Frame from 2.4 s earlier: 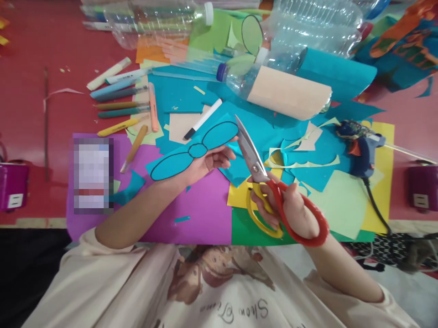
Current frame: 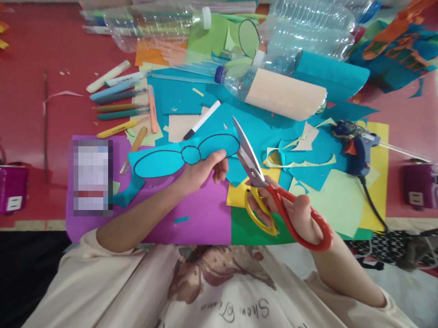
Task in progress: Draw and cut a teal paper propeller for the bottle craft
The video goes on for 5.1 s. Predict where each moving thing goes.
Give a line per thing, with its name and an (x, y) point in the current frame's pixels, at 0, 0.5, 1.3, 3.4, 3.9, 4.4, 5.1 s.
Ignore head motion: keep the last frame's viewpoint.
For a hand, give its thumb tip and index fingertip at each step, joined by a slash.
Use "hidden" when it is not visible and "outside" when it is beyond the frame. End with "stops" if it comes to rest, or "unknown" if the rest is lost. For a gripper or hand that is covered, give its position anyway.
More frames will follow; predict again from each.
teal paper propeller: (191, 155) (190, 150) (191, 135) (203, 122) (207, 127) (209, 131) hidden
scissors with red and yellow handles: (259, 179) (259, 179) (262, 182) (271, 194) (266, 189) (261, 185) (260, 186)
left hand: (230, 150)/(224, 172) (228, 151)/(223, 172) (222, 148)/(221, 164) (224, 148)/(218, 162) (228, 155)/(223, 170) (233, 159)/(224, 174) unknown
right hand: (305, 195)/(248, 200) (302, 198)/(250, 190) (297, 200)/(251, 184) (305, 224)/(267, 214) unknown

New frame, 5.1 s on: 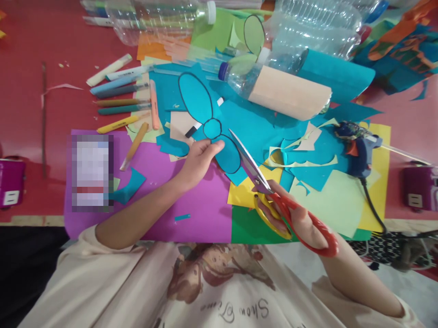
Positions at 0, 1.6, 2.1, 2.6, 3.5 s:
teal paper propeller: hidden (220, 130) (220, 131) (223, 134) (228, 140)

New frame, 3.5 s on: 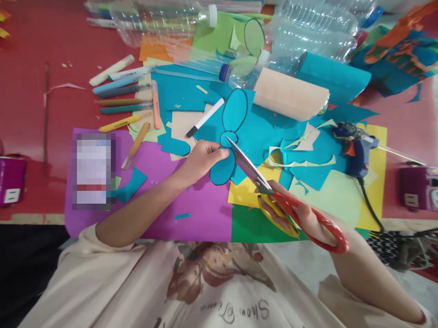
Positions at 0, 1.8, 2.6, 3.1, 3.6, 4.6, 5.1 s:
left hand: (229, 152)/(206, 160) (225, 144)/(204, 156) (231, 150)/(205, 160) (230, 149)/(205, 159) (235, 148)/(231, 172) stops
right hand: (299, 209)/(261, 204) (293, 195)/(247, 188) unknown

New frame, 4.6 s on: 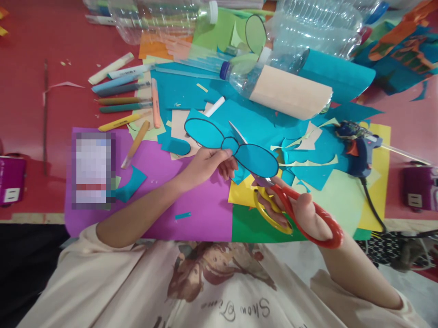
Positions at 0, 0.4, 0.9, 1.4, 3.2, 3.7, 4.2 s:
teal paper propeller: (231, 146) (230, 145) (229, 144) (227, 145) (226, 151) (229, 155) (229, 144)
scissors with red and yellow handles: (266, 182) (267, 183) (267, 179) (271, 182) hidden hidden (255, 165)
left hand: (233, 151)/(234, 171) (231, 149)/(231, 172) (229, 148)/(225, 168) (225, 145)/(206, 156) (227, 141)/(201, 154) (229, 146)/(205, 158) (229, 138)/(222, 160)
right hand: (300, 194)/(253, 183) (302, 195)/(252, 184) (298, 197)/(260, 196) (300, 200)/(260, 194) unknown

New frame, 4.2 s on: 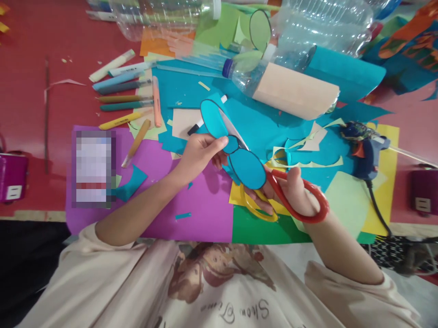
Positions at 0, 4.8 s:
teal paper propeller: (231, 144) (234, 174)
scissors with red and yellow handles: (257, 167) (268, 182)
left hand: (232, 138)/(224, 160) (228, 147)/(213, 160)
right hand: (294, 166)/(264, 194) (302, 204)/(258, 193)

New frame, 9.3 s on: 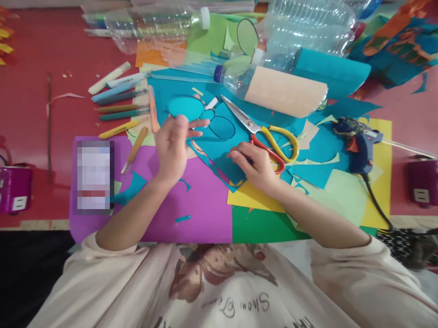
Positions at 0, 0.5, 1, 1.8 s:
teal paper propeller: (205, 117) (243, 144) (238, 142) (223, 147)
left hand: (183, 113)/(197, 121) (241, 186)/(250, 171) (234, 162)/(241, 141) (225, 152)/(232, 136)
right hand: (229, 153)/(229, 162) (245, 137)/(253, 128) (241, 140)/(250, 137) (312, 127)/(316, 133)

